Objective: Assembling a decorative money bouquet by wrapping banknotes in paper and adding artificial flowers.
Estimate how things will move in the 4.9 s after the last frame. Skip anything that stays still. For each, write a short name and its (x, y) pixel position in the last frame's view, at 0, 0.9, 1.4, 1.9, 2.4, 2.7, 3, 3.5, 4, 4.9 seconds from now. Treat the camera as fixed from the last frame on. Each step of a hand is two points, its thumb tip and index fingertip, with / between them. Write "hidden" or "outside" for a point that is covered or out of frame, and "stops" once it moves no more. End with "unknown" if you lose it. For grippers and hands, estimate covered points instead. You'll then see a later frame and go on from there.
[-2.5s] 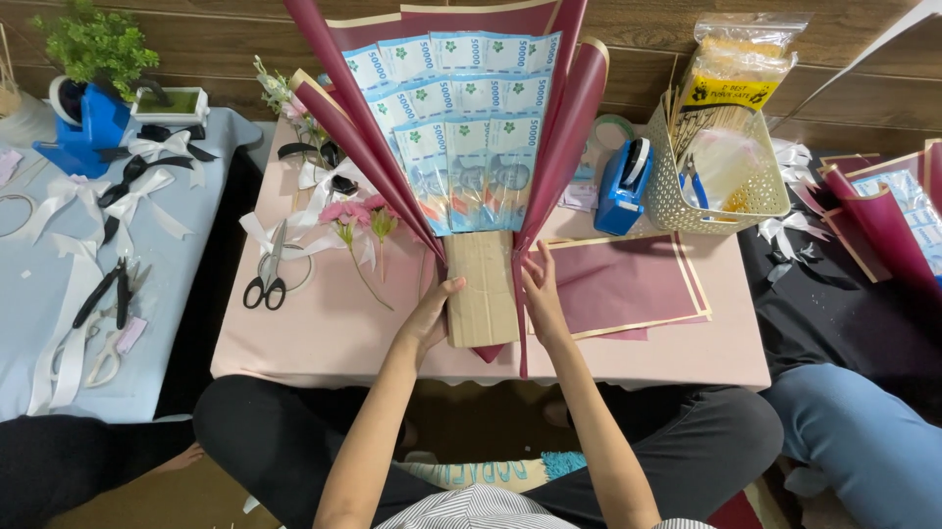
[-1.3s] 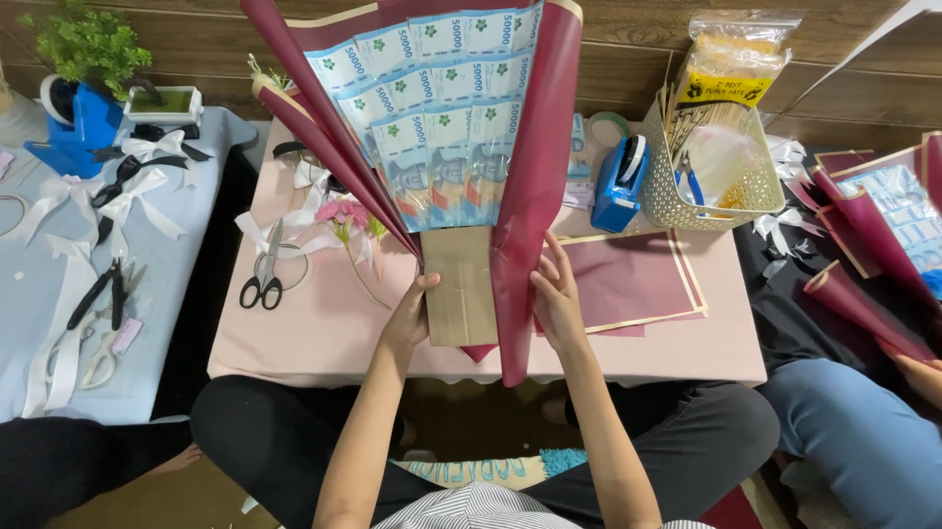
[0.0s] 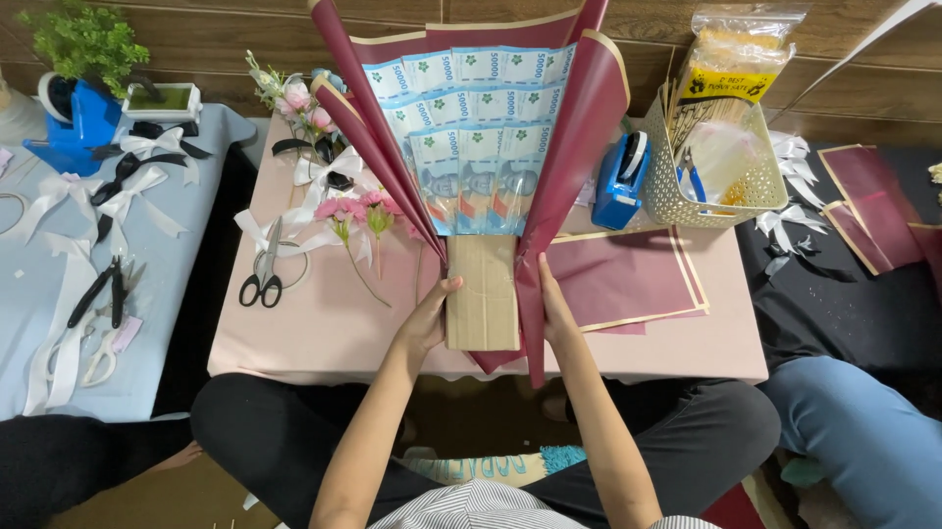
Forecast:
money bouquet with blue banknotes and cardboard handle: (477, 173) (489, 166) (488, 172) (489, 196) (478, 194) (477, 184) (474, 173) (474, 173) (468, 177) (478, 181)
folded maroon wrapping sheet with gold edge: (553, 198) (572, 193) (580, 203) (557, 222) (555, 238) (563, 239) (557, 252) (566, 245) (557, 240) (547, 234)
left hand: (464, 269)/(481, 270) (487, 283)/(474, 243) (471, 275)/(470, 252) (468, 281)/(489, 277) (456, 280)/(452, 262) (458, 278)/(454, 248) (453, 273)/(444, 242) (449, 271)/(439, 242) (444, 274)/(439, 249) (461, 278)/(463, 254)
right hand: (535, 246)/(508, 258) (511, 274)/(536, 235) (548, 272)/(539, 256) (536, 283)/(531, 277) (562, 257)/(552, 250) (573, 258)/(547, 251) (536, 287)/(536, 257) (541, 287)/(542, 261) (560, 256)/(532, 252) (539, 240)/(520, 242)

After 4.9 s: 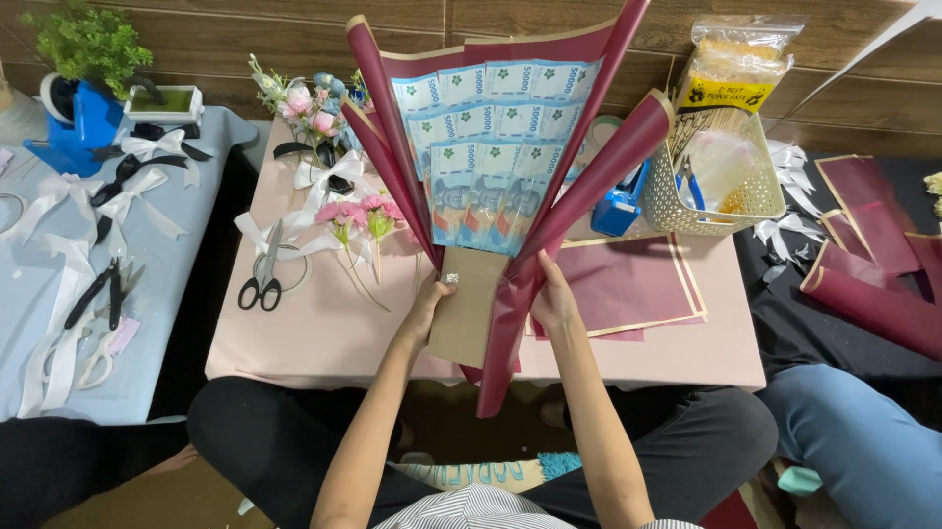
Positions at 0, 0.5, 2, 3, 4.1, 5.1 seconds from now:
money bouquet with blue banknotes and cardboard handle: (480, 188) (478, 173) (491, 172) (458, 163) (462, 198) (465, 224)
folded maroon wrapping sheet with gold edge: (548, 241) (551, 235) (564, 213) (551, 224) (558, 236) (526, 278)
left hand: (462, 284)/(464, 261) (465, 279)/(444, 243) (475, 286)/(456, 247) (452, 264)/(439, 233) (454, 273)/(438, 250) (501, 290)/(489, 291)
right hand: (539, 248)/(521, 249) (541, 255)/(578, 225) (531, 231)/(579, 200) (554, 253)/(522, 255) (548, 264)/(544, 250) (529, 283)/(529, 271)

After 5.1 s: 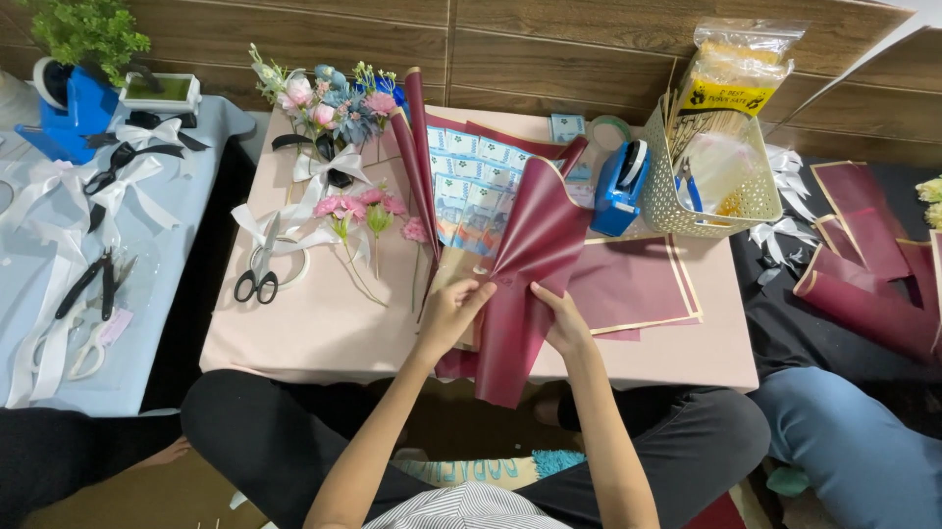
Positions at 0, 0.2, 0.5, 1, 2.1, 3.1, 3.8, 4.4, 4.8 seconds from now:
left hand: (500, 288)/(488, 289) (495, 291)/(484, 280) (491, 298)/(483, 281) (494, 292)/(484, 279) (483, 288)/(486, 289) (500, 288)/(489, 268) (505, 290)/(501, 272) (486, 293)/(484, 273) (496, 279)/(498, 273)
right hand: (527, 281)/(527, 269) (518, 291)/(522, 278) (554, 292)/(565, 267) (481, 271)/(476, 268) (509, 270)/(518, 274) (531, 275)/(535, 274) (511, 298)/(511, 297) (520, 279)/(522, 278) (508, 300)/(507, 299)

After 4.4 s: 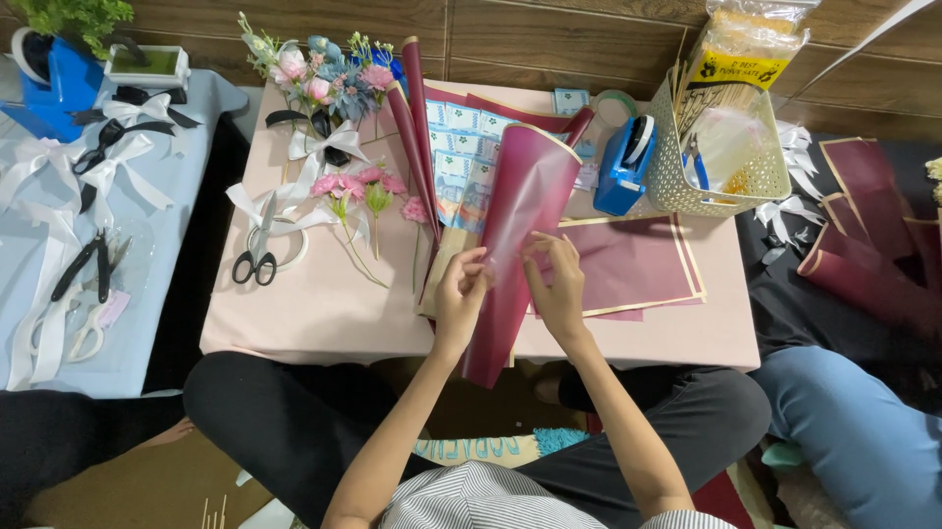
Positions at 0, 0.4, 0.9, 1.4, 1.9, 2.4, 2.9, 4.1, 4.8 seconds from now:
money bouquet with blue banknotes and cardboard handle: (465, 200) (465, 200) (465, 200) (465, 200) (465, 200) (465, 200) (465, 200) (469, 205) (460, 155)
folded maroon wrapping sheet with gold edge: (512, 244) (512, 244) (512, 244) (512, 244) (512, 244) (512, 244) (512, 244) (516, 243) (551, 218)
left hand: (488, 270)/(486, 250) (499, 256)/(501, 250) (509, 268)/(508, 259) (521, 277)/(518, 250) (533, 271)/(526, 243) (562, 290)/(562, 246) (496, 258)/(496, 232) (462, 275)/(420, 242) (454, 273)/(432, 238)
right hand: (523, 256)/(526, 255) (511, 278)/(510, 276) (513, 269)/(518, 266) (525, 270)/(527, 267) (539, 278)/(549, 252) (564, 286)/(567, 277) (591, 332)/(586, 326) (487, 281)/(512, 253) (530, 262)/(548, 234)

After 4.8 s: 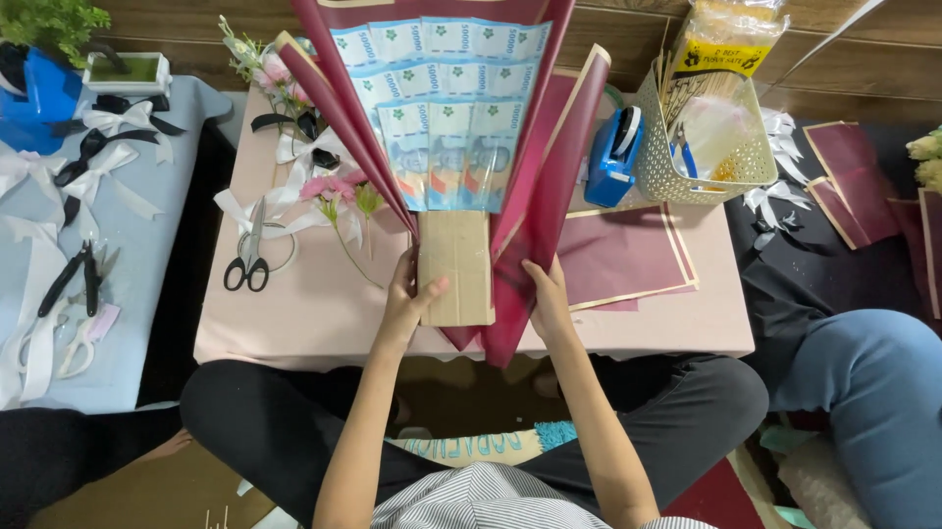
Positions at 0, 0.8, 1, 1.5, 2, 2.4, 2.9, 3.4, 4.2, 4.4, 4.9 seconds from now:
money bouquet with blue banknotes and cardboard handle: (447, 156) (447, 153) (455, 165) (474, 199) stops
folded maroon wrapping sheet with gold edge: (542, 215) (529, 229) (528, 225) (532, 217) (532, 222) (531, 216) (528, 217) (528, 217) stops
left hand: (447, 274)/(423, 240) (432, 273)/(443, 245) (448, 266)/(436, 241) (468, 275)/(447, 253) (469, 280)/(446, 257) (475, 272)/(433, 249) stops
right hand: (522, 260)/(539, 230) (523, 254)/(530, 236) (516, 252)/(522, 239) (516, 259)/(516, 247) (516, 258)/(523, 240) (511, 267)/(520, 243) (508, 272)/(513, 248) (513, 272)/(517, 257) (508, 271)/(513, 256) (504, 275)/(510, 257) (498, 280)/(506, 261)

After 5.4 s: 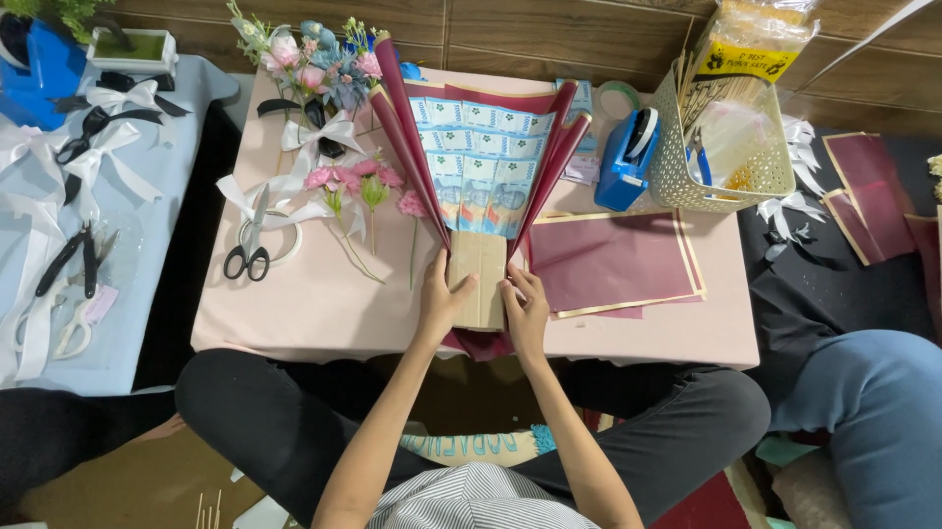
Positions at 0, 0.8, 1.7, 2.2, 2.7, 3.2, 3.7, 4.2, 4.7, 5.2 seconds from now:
left hand: (475, 273)/(439, 248) (472, 265)/(438, 242) (474, 268)/(442, 241) (472, 271)/(439, 241) (508, 274)/(467, 225) (515, 277)/(472, 221) (507, 275)/(468, 224) stops
right hand: (504, 282)/(513, 263) (504, 283)/(511, 265) (502, 282)/(510, 261) (509, 285)/(507, 267) (520, 287)/(503, 263) (530, 260)/(504, 264) stops

